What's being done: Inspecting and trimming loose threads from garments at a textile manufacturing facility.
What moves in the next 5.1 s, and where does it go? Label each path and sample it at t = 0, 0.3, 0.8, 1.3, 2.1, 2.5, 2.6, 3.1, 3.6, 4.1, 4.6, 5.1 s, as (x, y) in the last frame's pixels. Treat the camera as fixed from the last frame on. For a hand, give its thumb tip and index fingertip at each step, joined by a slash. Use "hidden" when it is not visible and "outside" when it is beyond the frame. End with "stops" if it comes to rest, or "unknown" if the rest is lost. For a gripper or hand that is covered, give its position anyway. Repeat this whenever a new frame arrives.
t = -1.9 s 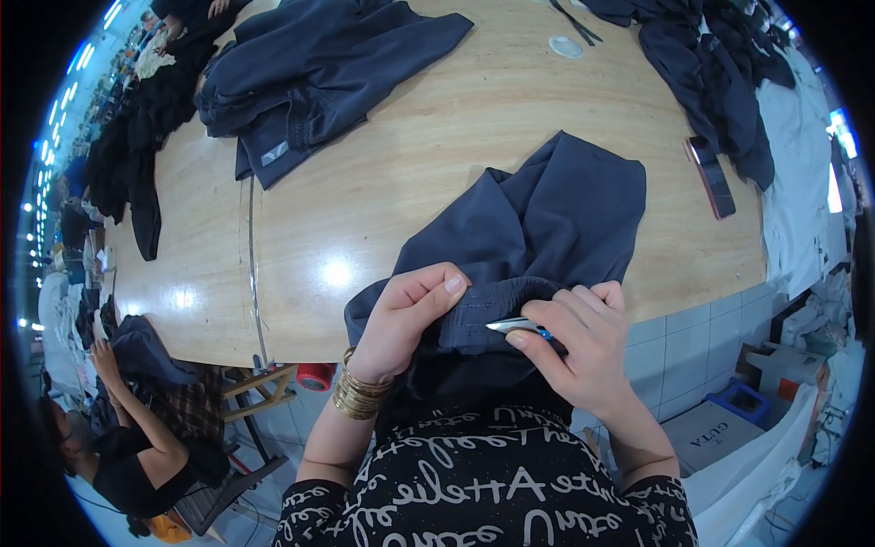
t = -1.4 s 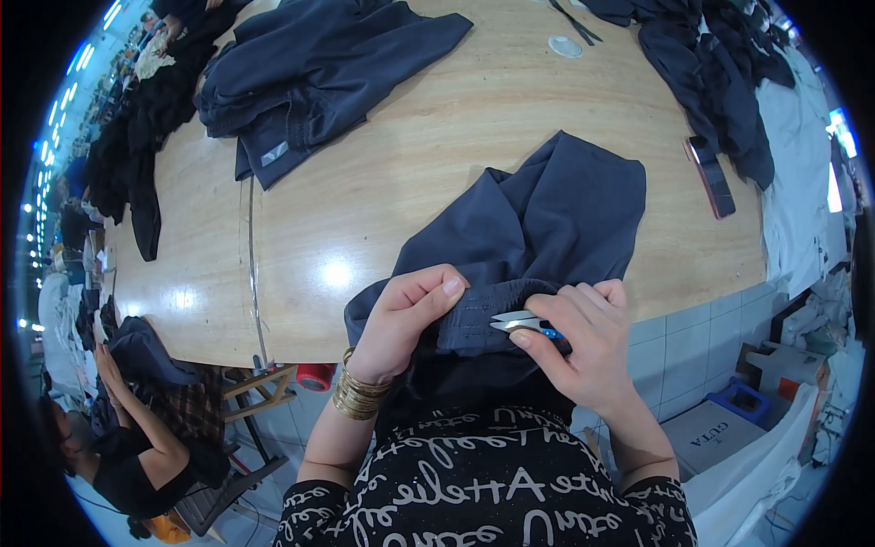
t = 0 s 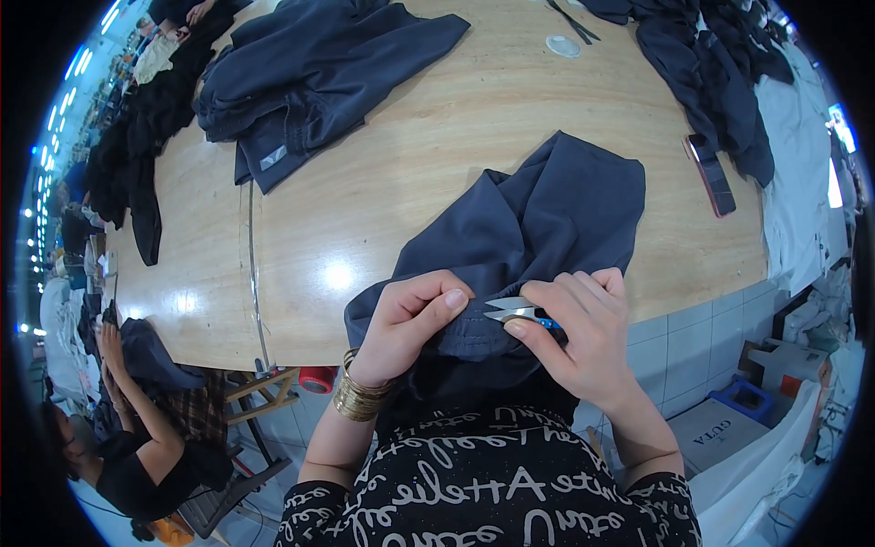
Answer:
dark gray shorts: (517, 246) (517, 245) (515, 245) (516, 248) (470, 268) (468, 266) (464, 266) (440, 281) (424, 289) (428, 292) (451, 306) (438, 298)
blue thread snips: (530, 313) (531, 313) (535, 311) (691, 238) (680, 229) (619, 228) (515, 262) (495, 259) (526, 266) (580, 235) (590, 246) (545, 346)
left hand: (460, 293)/(470, 309) (462, 298)/(469, 311) (464, 299)/(469, 313) (391, 275)/(394, 232) (340, 276)/(360, 274) (361, 272)/(388, 260) (371, 272)/(397, 262) (334, 277)/(357, 272) (314, 275)/(336, 272) (323, 283)/(343, 277) (404, 317)/(414, 293) (428, 329)/(435, 316)
right hand: (510, 321)/(532, 301) (511, 323)/(535, 303) (510, 322)/(534, 302) (631, 221)/(641, 228) (639, 208)/(659, 237) (568, 228)/(581, 201) (485, 268)/(482, 226) (452, 308)/(450, 292) (469, 321)/(470, 289) (530, 292)/(532, 248) (530, 291)/(538, 254) (495, 325)/(494, 306)

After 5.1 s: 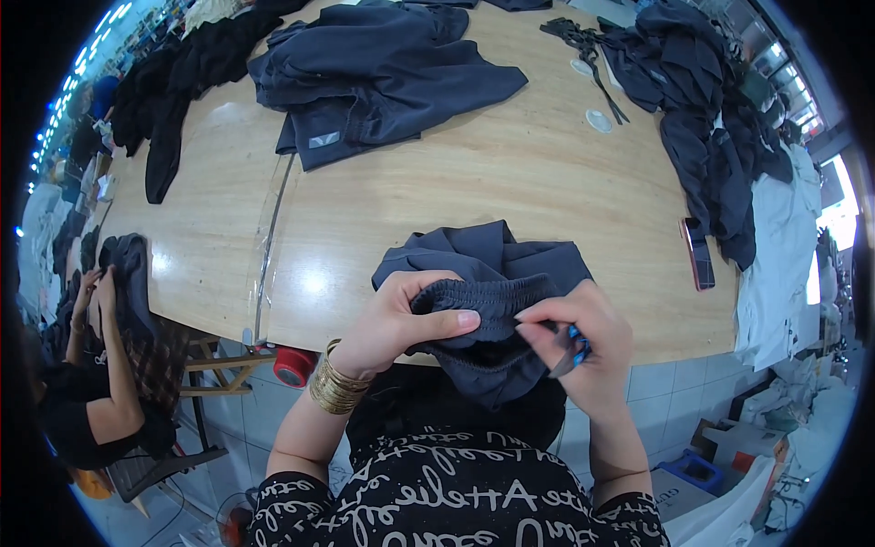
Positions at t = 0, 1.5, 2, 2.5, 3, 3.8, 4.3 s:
blue thread snips: (573, 347) (537, 331) (542, 329) (600, 316) (583, 334) (589, 377) (592, 297)
left hand: (476, 319)/(479, 311) (475, 322)/(480, 312) (477, 323)/(482, 313) (476, 323)/(479, 316) (466, 325)/(461, 308) (442, 351)/(443, 353) (406, 296)/(417, 253)
right hand: (531, 327)/(539, 308) (512, 347)/(534, 319) (515, 340)/(535, 320) (547, 323)/(556, 278) (538, 317)/(553, 308) (568, 338)/(575, 326) (547, 306)/(549, 307)

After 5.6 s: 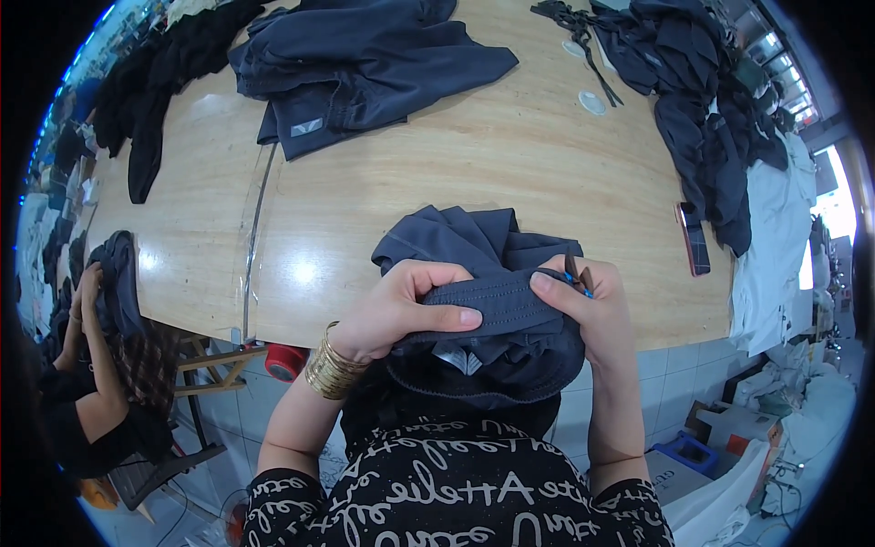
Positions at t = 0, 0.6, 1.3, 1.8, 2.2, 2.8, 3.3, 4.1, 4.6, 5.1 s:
dark gray shorts: (487, 298) (479, 286) (488, 264) (493, 276) (502, 287) (499, 267) (492, 270) (496, 272) (502, 274) (497, 261)
blue thread snips: (577, 280) (535, 397) (514, 335) (556, 312) (552, 333) (553, 333) (561, 289) (608, 216) (612, 238) (612, 238)
left hand: (478, 318)/(484, 306) (441, 311)/(458, 294) (447, 297)/(452, 276) (474, 292)/(482, 289) (489, 324)/(504, 248) (502, 327)/(502, 299) (504, 298)/(488, 287) (508, 259)/(477, 264) (491, 252)/(467, 263) (496, 232)/(494, 240)
right hand: (534, 279)/(530, 290) (511, 351)/(508, 333) (483, 309)/(487, 283) (500, 310)/(523, 282) (496, 321)/(514, 301) (490, 316)/(507, 300) (508, 285)/(523, 267) (604, 223)/(617, 199) (614, 107)/(618, 107) (608, 118)/(609, 112)

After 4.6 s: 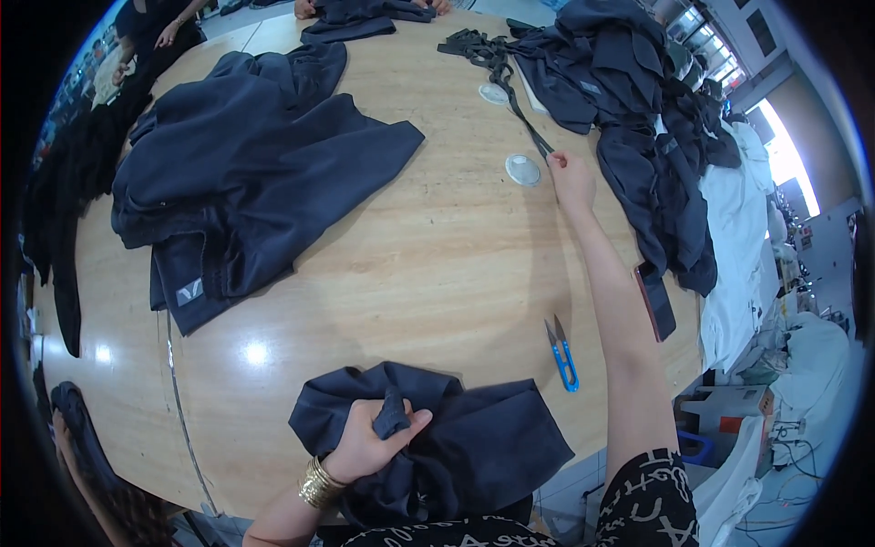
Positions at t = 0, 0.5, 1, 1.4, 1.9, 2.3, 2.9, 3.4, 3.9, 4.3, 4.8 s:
dark gray shorts: (440, 440) (432, 434) (447, 413) (457, 410) (456, 413) (454, 413) (455, 408) (451, 433) (460, 459) (463, 443) (463, 435)
blue thread snips: (563, 358) (563, 358) (563, 358) (561, 332) (580, 280) (501, 242) (494, 218) (513, 214) stops
long gray fabric strip: (522, 118) (518, 113) (465, 173) (460, 175) (460, 184) (465, 176) (472, 136) stops
short gray fabric strip: hidden hidden hidden hidden hidden hidden (427, 275) (460, 350) (466, 442) (476, 453) hidden
left hand: (424, 419)/(400, 435) (424, 403)/(424, 405) (445, 319)/(443, 314) (439, 322)/(441, 322) (439, 330)/(433, 329) (448, 333)/(436, 335) (449, 337)/(436, 339) (446, 371)/(446, 363) (464, 474)/(456, 406) (462, 451)/(458, 425) (469, 432)/(466, 421)
right hand: (549, 159)/(553, 157) (545, 186)/(545, 177) (460, 316)/(471, 308) (553, 323)/(569, 306) (564, 241)/(554, 267) (467, 221)/(493, 268) (457, 207)/(484, 235) (471, 347)/(453, 332) (464, 445)/(454, 427) (476, 456)/(483, 449) (480, 469)/(480, 464)

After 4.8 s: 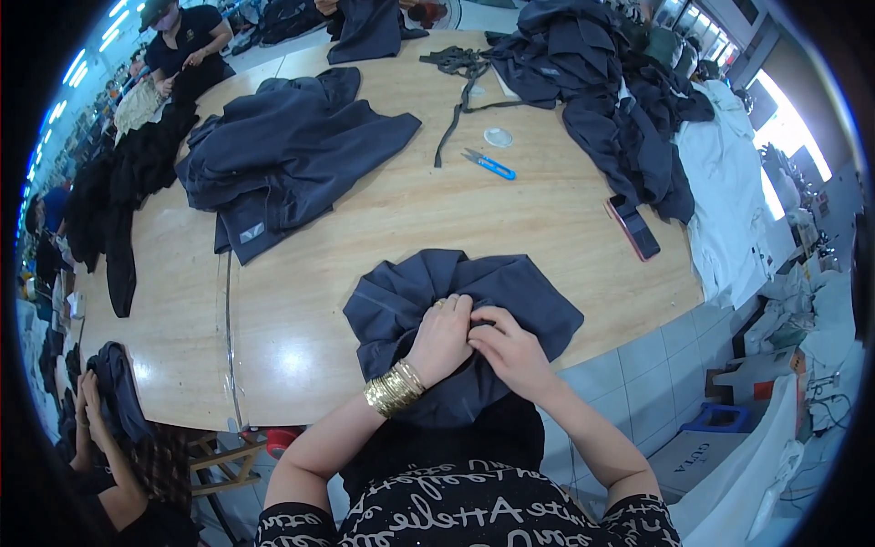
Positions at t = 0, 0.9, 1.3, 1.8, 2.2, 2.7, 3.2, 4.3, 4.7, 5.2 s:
dark gray shorts: (462, 321) (460, 327) (457, 326) (462, 319) (462, 335) (465, 340) (458, 323) stops
short gray fabric strip: hidden hidden (456, 328) (462, 336) (456, 333) (466, 330) (467, 353) (476, 357) (481, 361) (491, 363)
left hand: (471, 331)/(465, 314) (451, 340)/(437, 310) (442, 326)/(437, 305) (459, 352)/(457, 321) (444, 323)/(447, 334) (465, 318)/(458, 313) (460, 358)/(454, 351) (471, 361)/(468, 350) (475, 366)/(477, 367) (473, 363)/(467, 362)
right hand: (477, 347)/(475, 340) (461, 315)/(467, 307) (474, 336)/(475, 331) (467, 320)/(474, 316) (464, 336)/(471, 334) (468, 338)/(477, 332) (465, 338)/(473, 337) (484, 360)/(489, 352) (490, 355)/(490, 345) (502, 362)/(511, 372)

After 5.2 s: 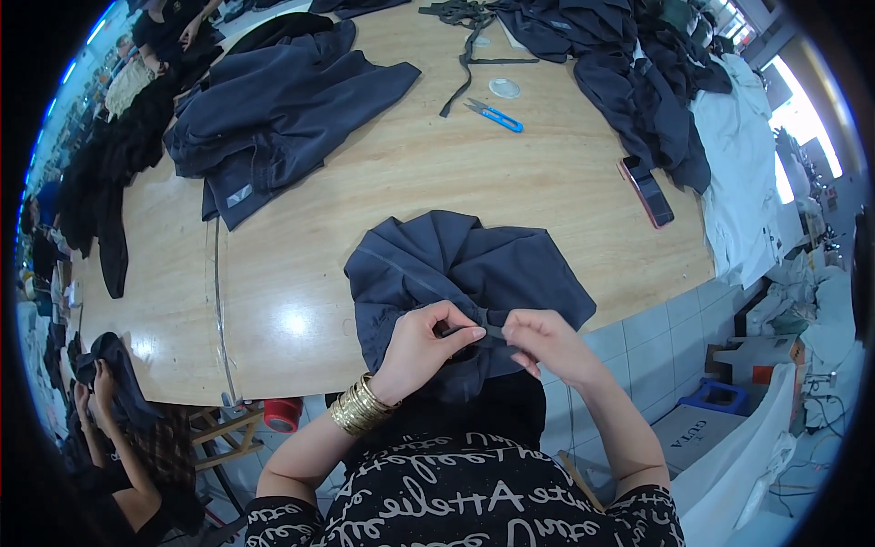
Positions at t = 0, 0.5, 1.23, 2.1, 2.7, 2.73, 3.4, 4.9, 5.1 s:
dark gray shorts: (465, 290) (462, 285) (471, 290) (502, 280) (500, 284) (501, 284) (488, 294) (721, 42) (694, 49)
short gray fabric strip: (495, 332) (480, 338) (449, 317) (450, 347) (458, 320) (458, 319) (460, 318) hidden hidden
left hand: (476, 331)/(469, 330) (463, 317)/(468, 321) (441, 315)/(450, 325) (447, 341)/(444, 338) (446, 321)/(458, 320) (445, 320)/(457, 319) (431, 326)/(428, 325) (332, 267)/(325, 247) (327, 269)/(319, 249)
right hand: (508, 332)/(516, 342) (486, 387)/(497, 381) (487, 321)/(486, 296) (465, 342)/(472, 340) (471, 324)/(477, 314) (471, 324)/(477, 316) (509, 326)/(518, 323) (694, 131)/(701, 121) (568, 234)/(577, 211)

